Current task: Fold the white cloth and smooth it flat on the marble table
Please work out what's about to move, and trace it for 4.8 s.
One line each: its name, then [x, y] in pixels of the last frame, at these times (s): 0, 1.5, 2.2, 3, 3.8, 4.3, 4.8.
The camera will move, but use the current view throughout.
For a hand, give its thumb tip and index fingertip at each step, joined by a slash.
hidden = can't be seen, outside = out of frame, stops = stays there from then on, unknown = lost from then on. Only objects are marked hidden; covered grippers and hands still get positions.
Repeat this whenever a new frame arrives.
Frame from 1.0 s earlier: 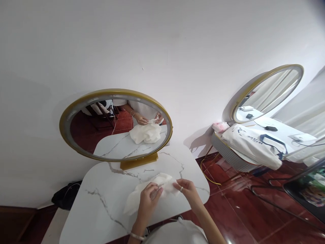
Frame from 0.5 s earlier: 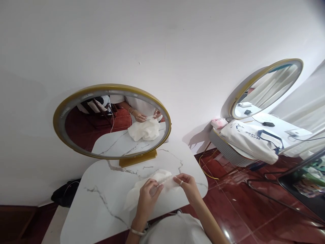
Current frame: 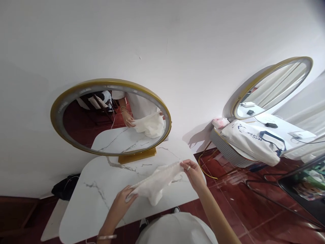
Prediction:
white cloth: [156, 184] [193, 203] [177, 179] [170, 166] [175, 160] [175, 173] [176, 158]
left hand: [138, 192]/[139, 192] [147, 206]/[149, 213] [156, 163]/[155, 155] [161, 145]/[158, 146] [169, 147]/[166, 142] [171, 179]/[169, 167] [174, 164]/[170, 154]
right hand: [181, 163]/[182, 165] [239, 176]/[237, 168] [184, 145]/[186, 143] [165, 145]/[165, 142] [176, 146]/[178, 139] [183, 173]/[185, 161] [183, 160]/[185, 151]

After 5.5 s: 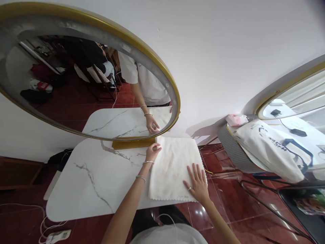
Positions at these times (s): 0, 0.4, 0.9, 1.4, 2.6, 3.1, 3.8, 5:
white cloth: [176, 169] [174, 171] [156, 174] [148, 174] [134, 176] [100, 179] [118, 180] [102, 165]
left hand: [158, 148]/[159, 146] [158, 150]/[158, 142] [145, 151]/[140, 142] [152, 153]/[152, 145] [150, 157]/[154, 148] [119, 160]/[125, 152] [133, 159]/[138, 154] [101, 146]/[103, 140]
right hand: [185, 180]/[189, 166] [182, 182]/[185, 168] [163, 186]/[166, 169] [155, 188]/[158, 172] [141, 190]/[143, 173] [100, 201]/[107, 179] [133, 170]/[134, 157] [106, 143]/[112, 139]

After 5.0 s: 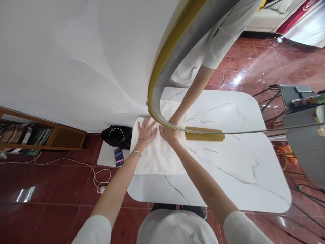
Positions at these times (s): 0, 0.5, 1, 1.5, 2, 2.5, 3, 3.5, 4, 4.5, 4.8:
white cloth: [157, 149] [159, 151] [153, 156] [159, 169] [151, 166] [201, 164] [205, 175] [246, 183] hidden hidden hidden
left hand: [156, 129]/[156, 122] [159, 133]/[159, 125] [145, 162]/[139, 150] [148, 180]/[144, 168] [139, 180]/[133, 168] [189, 170]/[188, 159] [186, 146]/[182, 150] [297, 209]/[267, 209] unknown
right hand: [160, 127]/[163, 123] [162, 134]/[164, 126] [152, 138]/[151, 132] [158, 202]/[154, 181] [149, 202]/[143, 178] [200, 178]/[198, 162] [204, 184]/[202, 165] [218, 188]/[211, 168] unknown

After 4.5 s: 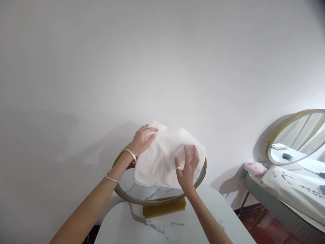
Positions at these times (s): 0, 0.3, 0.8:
white cloth: [169, 156] [169, 158] [157, 162]
left hand: [154, 134]/[157, 132] [161, 138]/[165, 130] [124, 154]/[125, 144]
right hand: [177, 158]/[184, 145] [173, 157]/[183, 145] [133, 158]/[128, 147]

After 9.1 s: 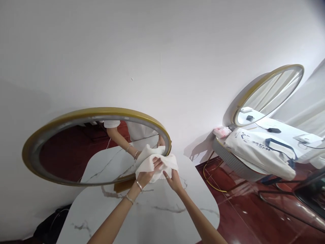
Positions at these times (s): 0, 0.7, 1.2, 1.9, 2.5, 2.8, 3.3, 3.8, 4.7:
white cloth: [156, 163] [158, 188] [162, 195] [178, 202] [172, 204] [168, 201] [163, 201] [163, 199] [166, 201]
right hand: [164, 170]/[169, 161] [181, 186]/[176, 186] [190, 178]/[187, 179] [209, 182]/[207, 184] [199, 188]/[201, 191] [192, 197]/[192, 200] [192, 190]/[189, 190] [200, 191]/[196, 189] [192, 195]/[190, 194]

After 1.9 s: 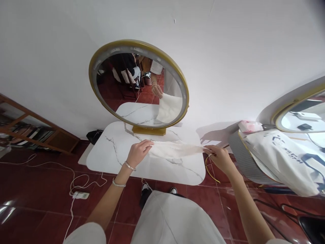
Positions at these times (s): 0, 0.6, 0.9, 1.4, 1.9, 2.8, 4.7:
white cloth: [174, 150] [168, 151] [166, 149] [162, 147] [163, 143] [164, 148] [190, 156]
left hand: [150, 145]/[153, 145] [146, 147]/[147, 149] [148, 146]/[152, 148] [141, 144]/[144, 145] [141, 136]/[145, 138] [144, 145]/[146, 147] [155, 147]/[155, 152]
right hand: [206, 149]/[203, 151] [194, 152]/[196, 155] [185, 159]/[185, 160] [188, 151]/[185, 151] [194, 151]/[192, 149] [186, 153]/[185, 153] unknown

